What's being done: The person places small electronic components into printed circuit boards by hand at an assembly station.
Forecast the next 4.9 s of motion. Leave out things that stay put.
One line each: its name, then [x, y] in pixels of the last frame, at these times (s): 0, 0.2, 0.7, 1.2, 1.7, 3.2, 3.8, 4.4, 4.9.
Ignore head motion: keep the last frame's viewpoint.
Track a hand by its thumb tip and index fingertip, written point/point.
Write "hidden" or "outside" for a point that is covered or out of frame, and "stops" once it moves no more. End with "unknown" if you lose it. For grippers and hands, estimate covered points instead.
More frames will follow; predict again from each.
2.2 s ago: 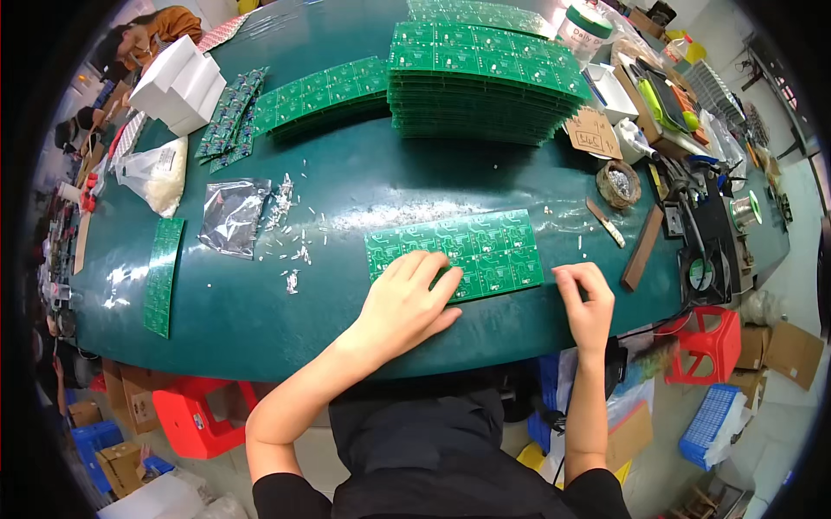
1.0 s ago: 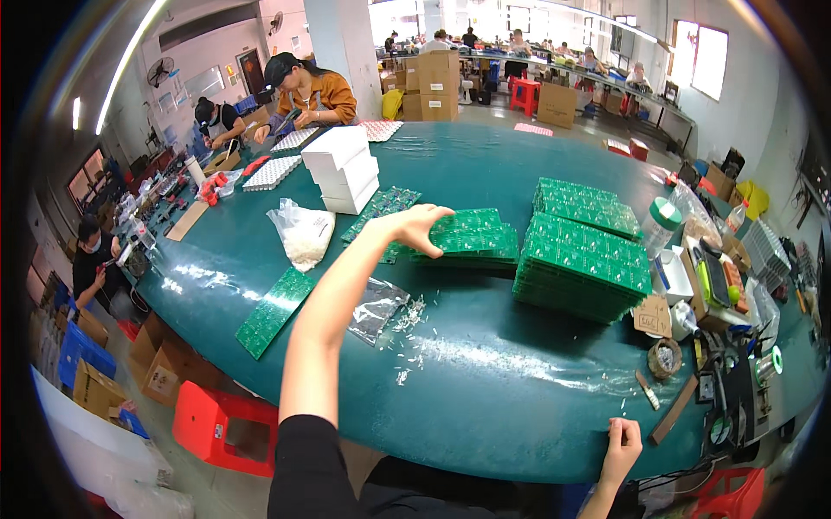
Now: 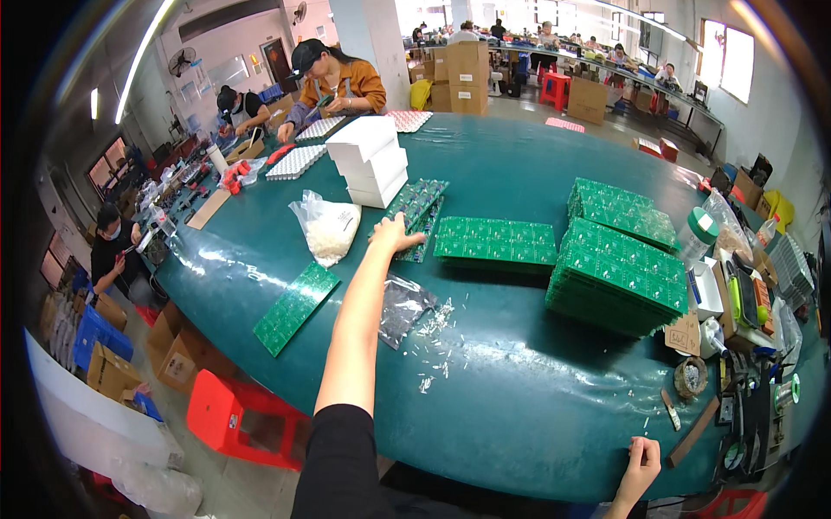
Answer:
circuit board panel with dark components: [410, 209] [412, 208] [394, 197] [349, 238] [311, 300] [316, 307] stops
left hand: [422, 241]/[397, 217] [411, 236]/[397, 221] [375, 214]/[373, 213] [313, 253]/[316, 246] [282, 325]/[278, 320] [462, 358]/[466, 353] [515, 430]/[519, 434] [501, 429]/[502, 427] [452, 366]/[452, 362]
right hand: [639, 440]/[633, 444] [640, 440]/[634, 444] [641, 440]/[635, 445] [643, 437]/[637, 442] [640, 438]/[635, 441] [543, 451]/[547, 431] [522, 438]/[524, 430] [517, 431]/[519, 427] [514, 432]/[516, 428]

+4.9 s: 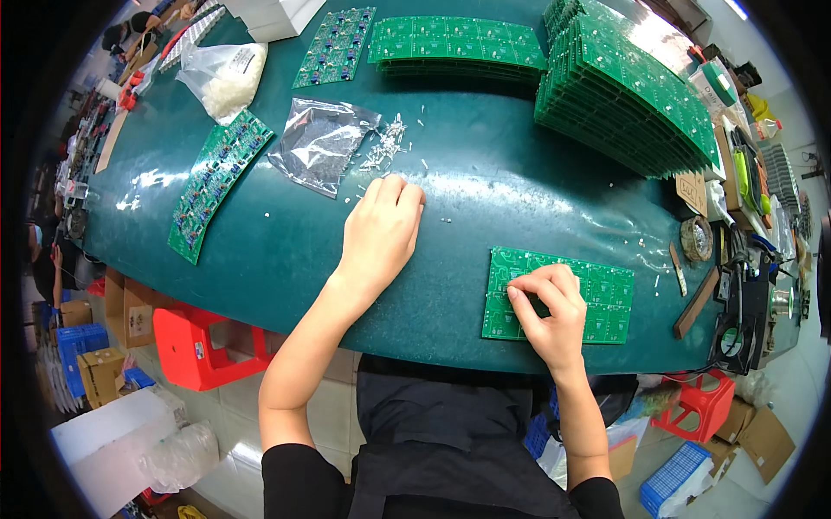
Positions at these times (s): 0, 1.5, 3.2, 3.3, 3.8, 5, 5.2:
left hand: [416, 207]/[416, 201] [509, 294]/[511, 273] [421, 218]/[430, 209] [424, 217]/[431, 211] [453, 246]/[457, 236] [527, 299]/[535, 274] [539, 309]/[545, 283]
right hand: [513, 290]/[516, 287] [520, 299]/[525, 292] [540, 295]/[549, 297] [539, 295]/[548, 296] [536, 293]/[545, 294] [541, 299]/[544, 291] [549, 311]/[555, 305]

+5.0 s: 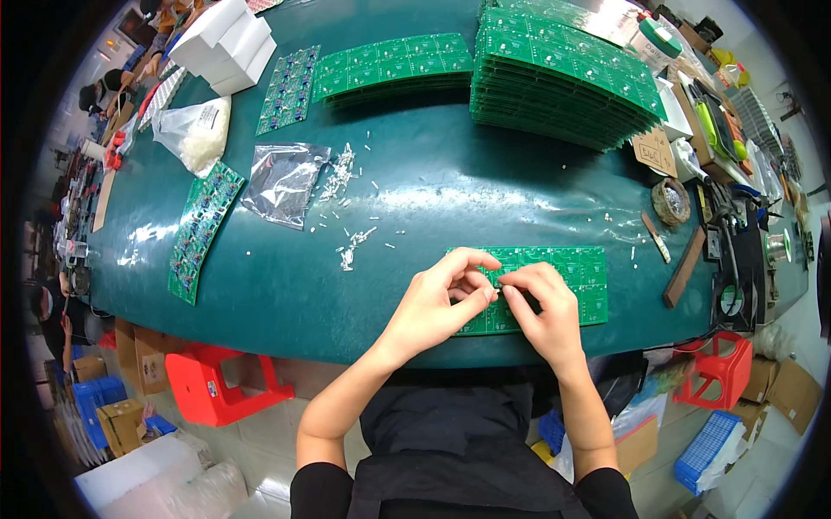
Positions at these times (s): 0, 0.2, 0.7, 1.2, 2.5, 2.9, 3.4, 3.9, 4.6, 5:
left hand: [488, 293]/[493, 268] [502, 301]/[505, 275] [353, 241]/[349, 228] [353, 238]/[345, 236] [516, 297]/[516, 262] [540, 305]/[539, 272] [514, 293]/[521, 280] [513, 294]/[515, 288] [512, 294]/[515, 286] [522, 294]/[519, 288]
right hand: [506, 292]/[507, 283] [513, 301]/[518, 295] [537, 286]/[540, 284] [536, 286]/[539, 285] [533, 287]/[533, 280] [545, 306]/[550, 299] [565, 284]/[571, 285] stops

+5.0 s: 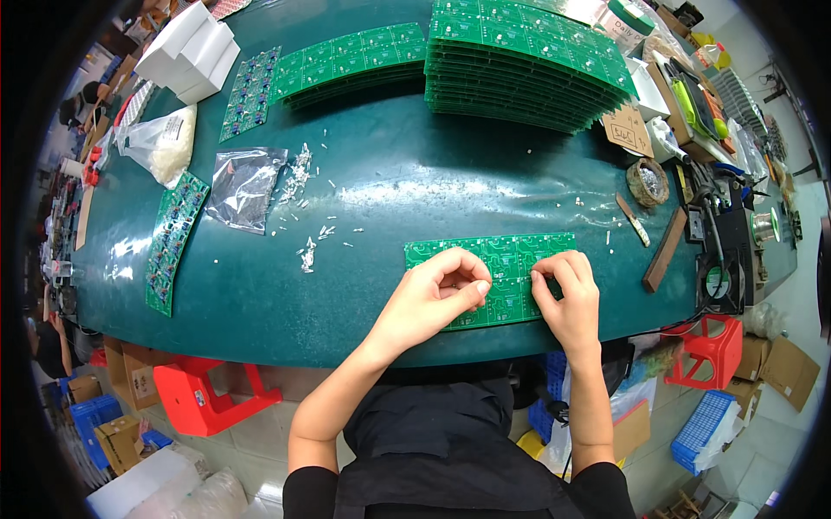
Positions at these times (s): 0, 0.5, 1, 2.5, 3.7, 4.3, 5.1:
left hand: [487, 287]/[484, 281] [486, 283]/[485, 271] [495, 281]/[495, 265] [302, 255]/[296, 253] [302, 251]/[299, 243] [430, 326]/[428, 299] [420, 335]/[425, 302]
right hand: [536, 277]/[540, 271] [537, 275]/[539, 271] [535, 281]/[538, 273] [565, 272]/[569, 267] [567, 276]/[568, 268] [445, 330]/[444, 319] [441, 326]/[440, 322]

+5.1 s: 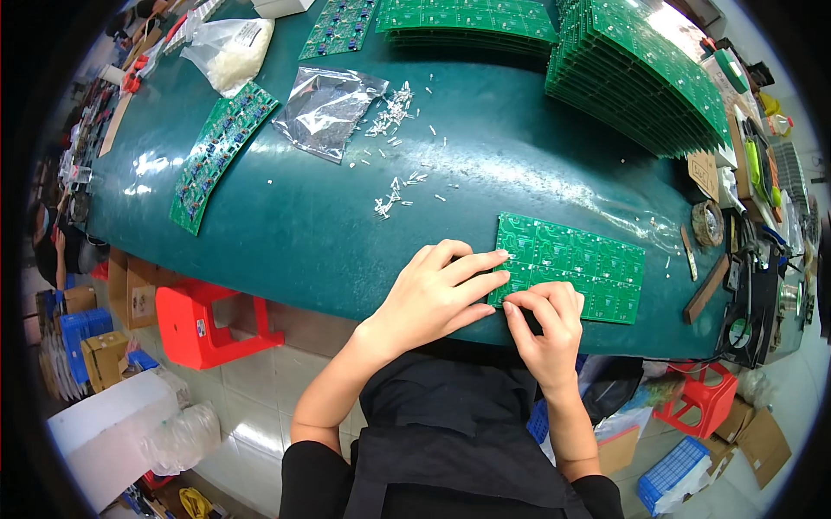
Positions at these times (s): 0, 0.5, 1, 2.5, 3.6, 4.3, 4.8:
left hand: [485, 310]/[502, 277] [486, 309]/[503, 276] [487, 307]/[505, 275] [412, 214]/[412, 206] [404, 194]/[401, 184] [406, 188]/[414, 176] [424, 199]/[429, 190]
right hand: [508, 305]/[513, 302] [509, 305]/[511, 299] [506, 304]/[509, 293] [537, 306]/[544, 296] [542, 310]/[549, 309] [538, 310]/[543, 306] [539, 311]/[543, 306]

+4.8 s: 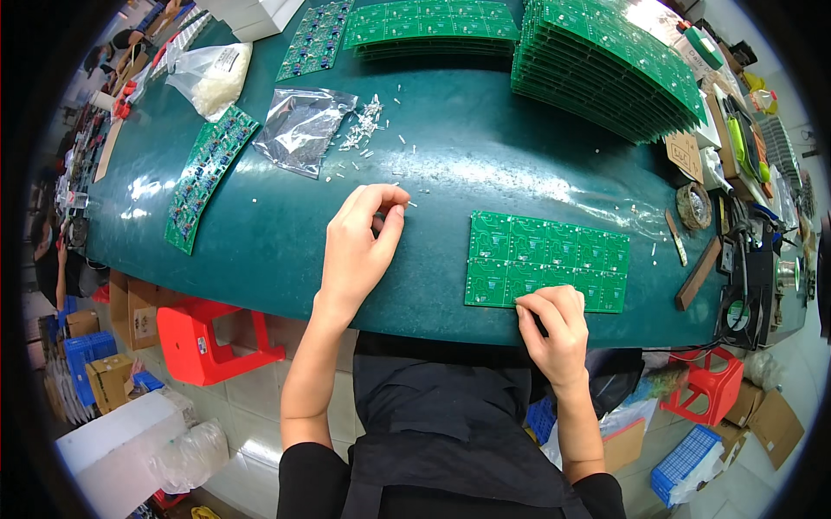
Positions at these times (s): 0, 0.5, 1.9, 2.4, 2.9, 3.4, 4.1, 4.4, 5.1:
left hand: [397, 206]/[402, 197] [443, 236]/[443, 229] [532, 294]/[533, 282] [530, 289]/[532, 278] [530, 289]/[530, 281] [529, 289]/[530, 280] [533, 286]/[534, 273] [530, 282]/[530, 268] [526, 278]/[526, 270]
right hand: [521, 308]/[523, 302] [521, 306]/[524, 301] [556, 306]/[563, 304] [550, 306]/[557, 303] [548, 305]/[557, 302] [550, 310]/[558, 300] [550, 307]/[555, 302] [537, 304]/[549, 292] [581, 310]/[588, 309]

